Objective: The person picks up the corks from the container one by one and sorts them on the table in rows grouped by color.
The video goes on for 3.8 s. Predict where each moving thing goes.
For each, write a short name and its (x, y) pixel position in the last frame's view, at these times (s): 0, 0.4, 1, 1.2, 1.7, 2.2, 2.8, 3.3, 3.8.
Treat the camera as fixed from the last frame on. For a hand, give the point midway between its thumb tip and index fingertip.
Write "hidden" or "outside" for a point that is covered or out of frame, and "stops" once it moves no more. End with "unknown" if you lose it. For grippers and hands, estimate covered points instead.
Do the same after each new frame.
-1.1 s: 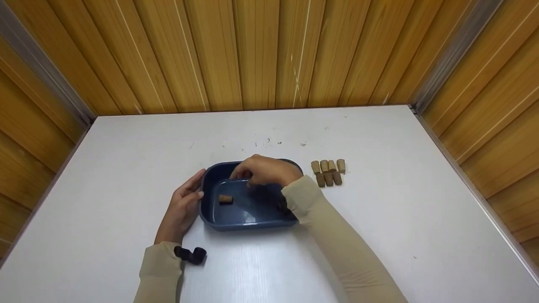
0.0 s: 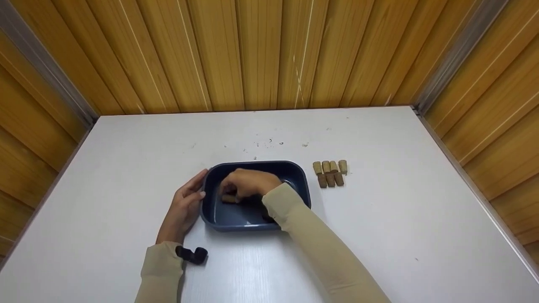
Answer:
dark brown cork: (228, 199) (235, 184) (251, 180) (261, 175) (288, 168) (317, 169) (339, 174) (349, 177) (348, 177)
right hand: (234, 202) (238, 197) (255, 183) (266, 179) (294, 171) (323, 172) (346, 177) (355, 180) (355, 181)

